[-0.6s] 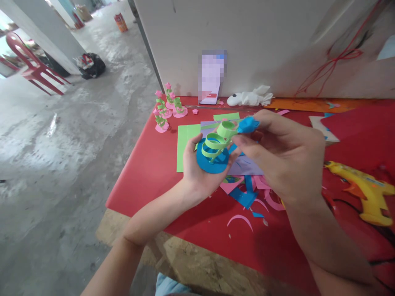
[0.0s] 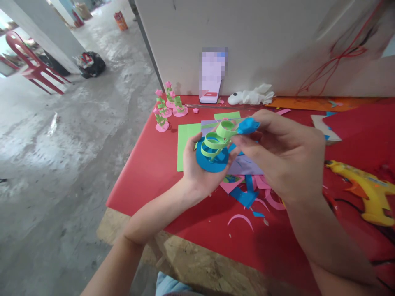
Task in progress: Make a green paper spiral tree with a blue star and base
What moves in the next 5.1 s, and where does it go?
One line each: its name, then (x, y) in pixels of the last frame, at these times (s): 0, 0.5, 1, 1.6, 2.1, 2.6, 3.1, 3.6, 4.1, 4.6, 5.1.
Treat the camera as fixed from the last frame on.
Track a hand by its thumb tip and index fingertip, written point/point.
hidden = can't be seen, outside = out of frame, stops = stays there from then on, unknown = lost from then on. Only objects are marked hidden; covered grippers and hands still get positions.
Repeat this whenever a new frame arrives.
green paper spiral tree with blue star and base: (220, 144) (220, 144) (220, 144) (220, 145) (219, 145) (218, 145) (218, 144) (219, 143) (244, 125) (255, 122) (252, 125)
left hand: (206, 132)/(214, 133) (206, 132)/(213, 133) (206, 132)/(217, 128) (206, 133)/(218, 123) (206, 133)/(220, 121) (206, 132)/(221, 119) (206, 133)/(218, 124) (204, 131)/(216, 133) (209, 127)/(245, 120) (223, 131)/(277, 148) (230, 138)/(281, 155)
right hand: (231, 138)/(229, 135) (230, 139)/(232, 137) (232, 139)/(233, 135) (231, 138)/(232, 137) (229, 139)/(230, 138) (228, 138)/(230, 138) (228, 138)/(226, 138) (229, 137)/(229, 137) (260, 114)/(258, 111) (269, 102)/(268, 102) (264, 107)/(262, 104)

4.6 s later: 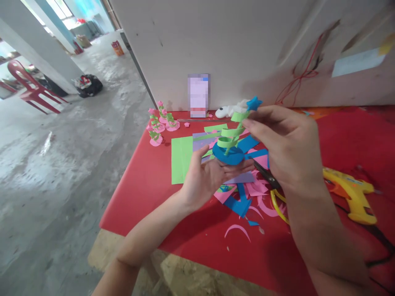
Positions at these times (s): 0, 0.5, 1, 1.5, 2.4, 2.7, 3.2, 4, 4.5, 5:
green paper spiral tree with blue star and base: (233, 136) (231, 140) (225, 143) (209, 150) (204, 154) (204, 154) (204, 154) (203, 154) (204, 153) (212, 149)
left hand: (209, 145)/(253, 159) (215, 150)/(257, 165) (206, 144)/(241, 149) (187, 144)/(206, 136) (186, 145)/(201, 141) (186, 145)/(200, 142) (186, 145)/(200, 142) (187, 145)/(201, 143) (186, 144)/(200, 141) (186, 143)/(203, 138)
right hand: (241, 120)/(240, 120) (238, 125)/(236, 122) (231, 130)/(228, 128) (216, 143)/(216, 144) (210, 149)/(210, 151) (209, 150)/(209, 152) (209, 150)/(209, 152) (208, 150)/(207, 152) (209, 149)/(209, 151) (219, 140)/(218, 140)

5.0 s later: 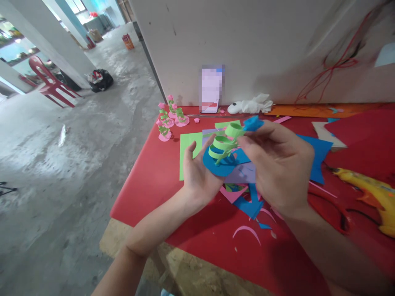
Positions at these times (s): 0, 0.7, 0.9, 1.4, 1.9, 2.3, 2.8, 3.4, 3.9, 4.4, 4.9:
green paper spiral tree with blue star and base: (227, 146) (269, 143) (268, 145) (212, 163) (210, 161) (212, 160) (211, 160) (222, 151) (219, 149) (219, 149) (223, 149)
left hand: (198, 139)/(216, 134) (251, 197)/(232, 122) (247, 196)/(220, 113) (201, 139)/(221, 145) (197, 139)/(217, 142) (198, 136)/(227, 139) (197, 137)/(226, 138) (199, 135)/(230, 134) (196, 135)/(224, 132) (195, 135)/(223, 132) (198, 139)/(219, 139)
right hand: (237, 137)/(237, 136) (283, 118)/(281, 118) (287, 118)/(280, 121) (229, 158)/(236, 162) (223, 154)/(227, 156) (226, 152)/(227, 155) (223, 152)/(224, 156) (239, 140)/(241, 145) (232, 139)/(233, 142) (232, 139)/(234, 142) (235, 140)/(239, 147)

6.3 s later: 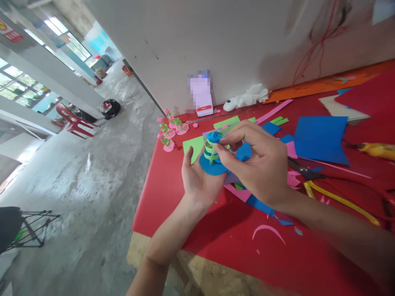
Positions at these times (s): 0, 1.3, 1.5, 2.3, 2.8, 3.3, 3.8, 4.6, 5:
left hand: (194, 145)/(208, 143) (194, 145)/(205, 142) (193, 145)/(206, 142) (193, 145)/(205, 142) (195, 145)/(204, 142) (199, 147)/(207, 144) (198, 148)/(207, 142) (195, 146)/(209, 134) (195, 146)/(209, 133)
right hand: (218, 145)/(222, 150) (218, 145)/(220, 148) (218, 145)/(219, 149) (217, 146)/(219, 149) (213, 144)/(213, 145) (212, 145)/(214, 146) (212, 145)/(216, 143) (214, 143)/(219, 147) (212, 143)/(218, 146)

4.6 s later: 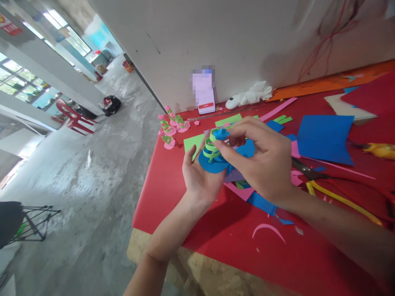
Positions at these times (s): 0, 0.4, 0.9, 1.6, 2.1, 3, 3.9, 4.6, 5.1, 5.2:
green paper spiral tree with blue star and base: (214, 150) (214, 150) (214, 150) (175, 155) stops
left hand: (197, 144)/(211, 131) (196, 144)/(211, 131) (197, 143)/(210, 137) (158, 165)/(158, 158) (163, 165)/(167, 163) (172, 171)/(179, 166) (167, 165)/(169, 160) (172, 156)/(171, 156) stops
right hand: (217, 140)/(222, 144) (215, 140)/(221, 144) (216, 141)/(222, 142) (169, 149)/(174, 149) (170, 151)/(170, 145) (169, 152)/(172, 152) (168, 154)/(169, 155) stops

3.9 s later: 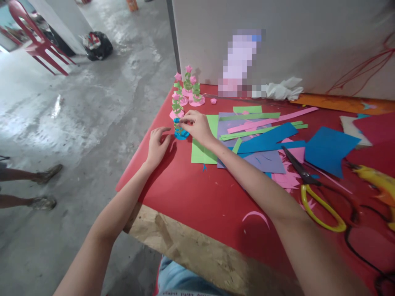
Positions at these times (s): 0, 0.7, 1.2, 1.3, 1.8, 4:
left hand: (170, 136)/(173, 131) (178, 128)/(176, 127) stops
right hand: (176, 123)/(176, 125) (176, 123)/(176, 125) (176, 124)/(176, 124) (176, 124)/(176, 124) (204, 141)/(202, 143) (294, 195)/(292, 199)

